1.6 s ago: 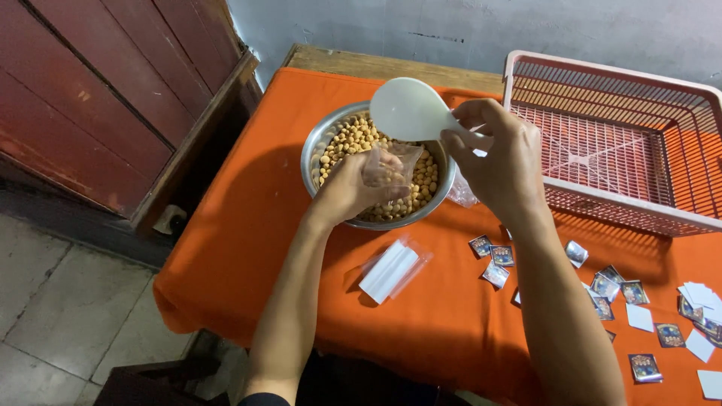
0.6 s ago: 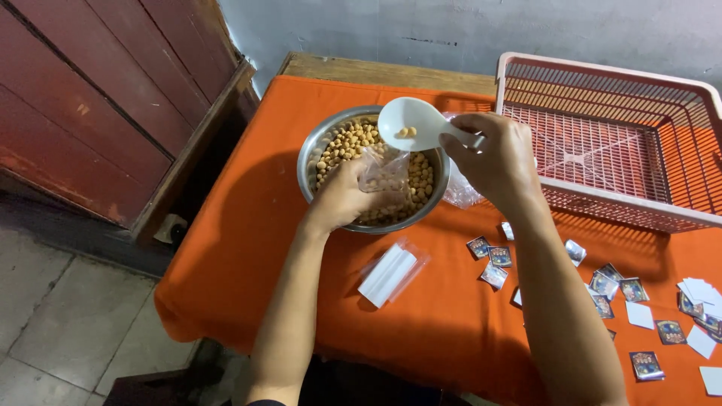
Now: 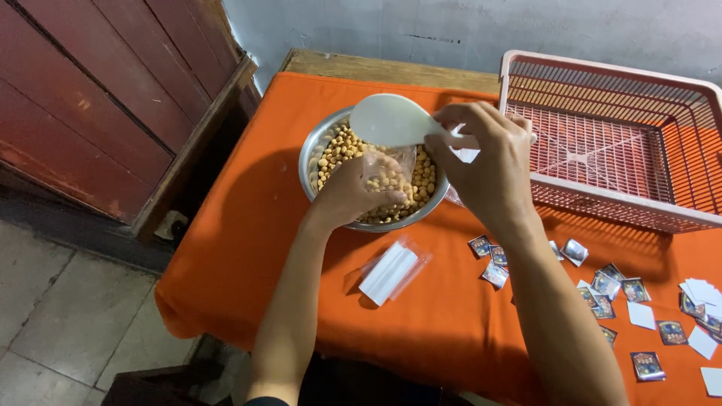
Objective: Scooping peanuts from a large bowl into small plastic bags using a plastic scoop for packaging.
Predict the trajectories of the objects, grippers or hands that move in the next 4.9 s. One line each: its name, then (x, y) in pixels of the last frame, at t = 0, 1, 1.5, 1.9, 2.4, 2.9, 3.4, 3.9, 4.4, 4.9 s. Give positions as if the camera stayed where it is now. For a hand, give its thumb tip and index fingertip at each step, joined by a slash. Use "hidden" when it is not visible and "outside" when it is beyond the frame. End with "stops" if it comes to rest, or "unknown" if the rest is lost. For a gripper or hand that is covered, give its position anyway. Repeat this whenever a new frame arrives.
white plastic scoop: (411, 124) (420, 136) (413, 135) (421, 115) (426, 128) (414, 130) (422, 118) (426, 112) (410, 146) (428, 117)
left hand: (409, 200)/(388, 178) (404, 202)/(395, 170) (406, 203)/(400, 173) (406, 200)/(401, 173) (405, 205)/(401, 171) (406, 203)/(404, 171) (407, 203)/(400, 175) (408, 205)/(404, 177) (403, 203)/(404, 173) (402, 208)/(397, 179)
right hand: (433, 138)/(435, 113) (438, 154)/(433, 128) (436, 153)/(431, 134) (450, 136)/(448, 110) (447, 142)/(439, 122) (436, 145)/(429, 127) (445, 140)/(444, 117) (453, 136)/(451, 111) (433, 158)/(426, 145) (459, 132)/(455, 116)

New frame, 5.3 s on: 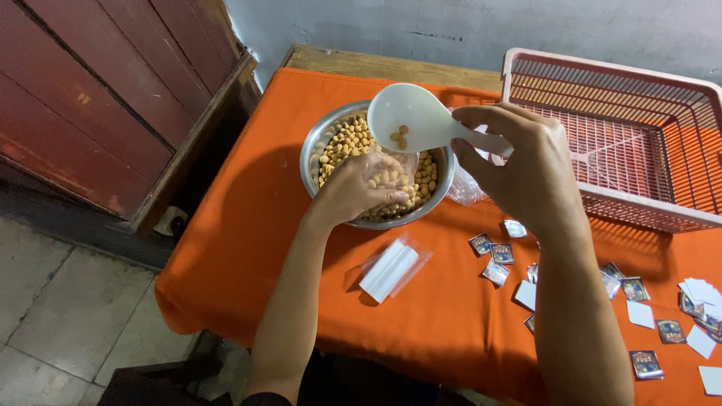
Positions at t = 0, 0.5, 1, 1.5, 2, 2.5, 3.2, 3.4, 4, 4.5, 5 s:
white plastic scoop: (426, 122) (427, 122) (411, 149) (417, 153) stops
small clear bag of peanuts: (390, 173) (391, 173) (389, 170) (407, 159) (400, 147) (453, 180) (497, 203) (499, 203) (513, 200) (508, 202) (555, 203)
left hand: (416, 199)/(408, 171) (418, 196)/(410, 169) (413, 193)/(379, 190) (411, 196)/(403, 158) (404, 187)/(398, 139) (446, 217)/(444, 171) (484, 272)/(476, 257) (482, 257)/(478, 243) (466, 235)/(471, 207) (487, 267)/(482, 255) (552, 319)/(529, 244)
right hand: (454, 143)/(453, 122) (453, 141)/(455, 121) (429, 156)/(416, 131) (434, 151)/(429, 144) (410, 184)/(411, 132) (464, 175)/(461, 153) (512, 198)/(512, 190) (514, 196)/(514, 189) (528, 194)/(525, 184) (524, 197)/(517, 187) (573, 189)/(575, 181)

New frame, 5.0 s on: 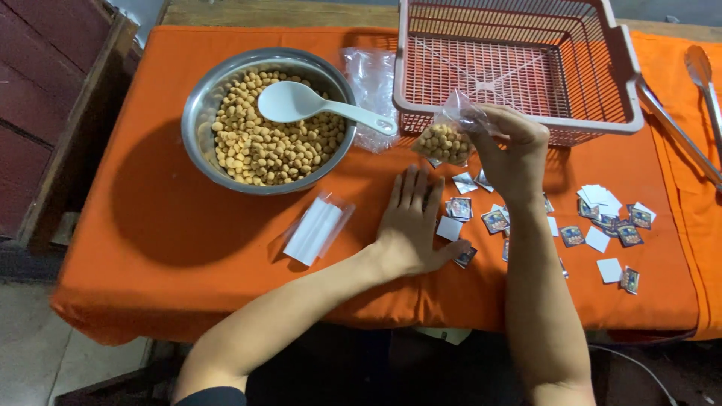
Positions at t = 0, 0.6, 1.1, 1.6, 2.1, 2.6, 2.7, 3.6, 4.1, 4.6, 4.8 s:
small clear bag of peanuts: (449, 134) (473, 129) (463, 137) (425, 146) (425, 147) (426, 146) (414, 142) stops
small clear plastic bag: hidden hidden hidden hidden (369, 96) (374, 116) (374, 115) (390, 154) (391, 131) (412, 142) (426, 125)
white square label card: (449, 228) (510, 226) (509, 221) hidden hidden hidden hidden hidden hidden hidden hidden
dark printed label card: (464, 255) (509, 262) (506, 262) (503, 261) (499, 259) stops
left hand: (466, 248)/(440, 181) (523, 249)/(496, 177) (522, 229)/(504, 172) (435, 214)/(423, 201) (378, 151)/(376, 135) (390, 162)/(386, 153) (395, 164)/(390, 154) (319, 124)/(323, 110) (313, 126)/(291, 96) (423, 184)/(425, 172) (400, 170)/(394, 155)
right hand: (465, 117)/(464, 108) (488, 110)/(489, 104) (474, 120)/(475, 112) (432, 131)/(433, 124) (435, 150)/(439, 133) (444, 148)/(469, 126) (445, 147)/(457, 125) (436, 159)/(430, 123) (456, 139)/(450, 122) (437, 199)/(454, 187) (434, 205)/(439, 203)

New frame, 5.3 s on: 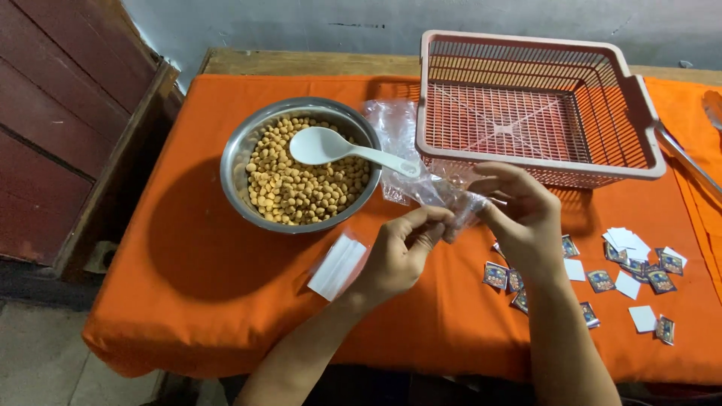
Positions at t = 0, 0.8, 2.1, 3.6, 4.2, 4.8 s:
small clear plastic bag: (453, 201) (427, 223) (442, 186) (431, 196) (435, 198) (427, 203)
left hand: (442, 223)/(458, 223) (408, 201)/(425, 196) (420, 207)/(438, 200) (409, 207)/(413, 215) (407, 204)/(422, 202) (402, 208)/(410, 210)
right hand: (471, 204)/(475, 167) (450, 236)/(430, 209) (450, 206)/(471, 175) (432, 203)/(449, 193) (444, 201)/(451, 191) (442, 203)/(442, 212)

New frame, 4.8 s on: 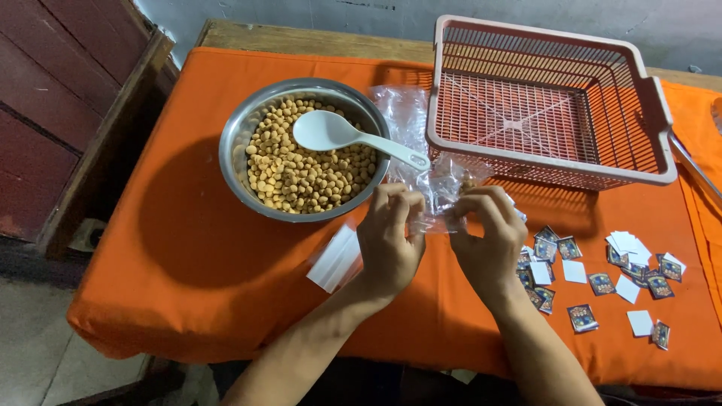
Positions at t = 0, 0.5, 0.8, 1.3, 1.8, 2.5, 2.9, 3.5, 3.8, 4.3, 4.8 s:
white plastic scoop: (349, 135) (349, 135) (349, 135) (349, 135) (349, 135) (334, 119) (331, 124) (355, 114) (341, 118) (357, 110) (361, 105)
small clear plastic bag: (440, 200) (446, 202) (455, 234) (433, 222) (433, 247) (419, 261) (413, 244) (417, 227) (412, 238) (387, 191) (312, 106)
left hand: (413, 203)/(422, 206) (425, 202)/(437, 190) (454, 220)/(467, 211) (431, 239)/(443, 189) (449, 283)/(469, 228) (426, 295)/(444, 253) (414, 283)/(435, 240) (431, 266)/(446, 240) (422, 282)/(444, 249) (428, 224)/(435, 175) (353, 135)/(317, 74)
right hand: (454, 200)/(454, 210) (464, 192)/(464, 187) (453, 223)/(458, 179) (443, 222)/(429, 219) (435, 248)/(429, 242) (356, 130)/(338, 105) (353, 139)/(337, 115) (374, 124)/(366, 103) (358, 128)/(348, 108) (374, 121)/(366, 98) (371, 120)/(369, 96)

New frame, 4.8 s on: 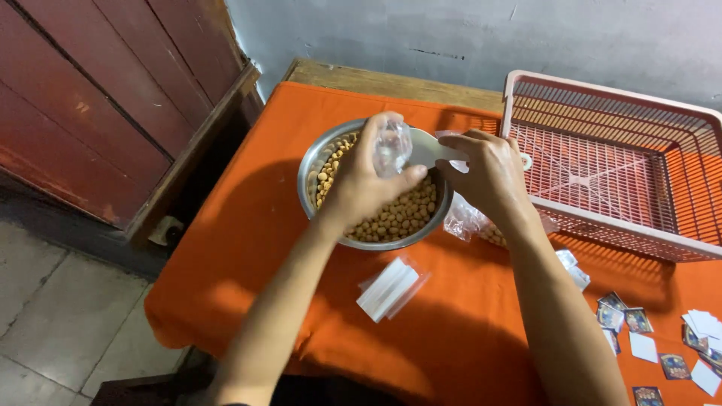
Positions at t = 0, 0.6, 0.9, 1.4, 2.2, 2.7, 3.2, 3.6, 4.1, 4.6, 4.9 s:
white plastic scoop: (430, 149) (411, 129) (398, 132) (389, 135) (412, 165) (415, 138) (405, 141) (393, 139) (425, 129) (410, 176) (430, 164)
small clear plastic bag: (390, 148) (376, 175) (374, 183) (376, 189) (371, 184) (376, 187) (374, 186) (377, 189) (359, 138) (347, 130) (358, 141)
left hand: (425, 178)/(399, 121) (400, 197)/(401, 172) (398, 195)/(406, 169) (394, 202)/(409, 161) (398, 194)/(402, 181) (399, 203)/(402, 187) (395, 196)/(402, 186) (395, 209)/(406, 190) (382, 154)/(363, 128) (366, 135)/(351, 121) (381, 149)/(358, 133)
right hand: (438, 163)/(440, 142) (431, 151)/(435, 123) (419, 155)/(426, 125) (408, 158)/(413, 130) (428, 177)/(425, 156) (440, 157)/(441, 130) (422, 157)/(427, 142) (402, 177)/(407, 155) (444, 147)/(445, 134) (429, 171)/(423, 162) (453, 159)/(448, 149)

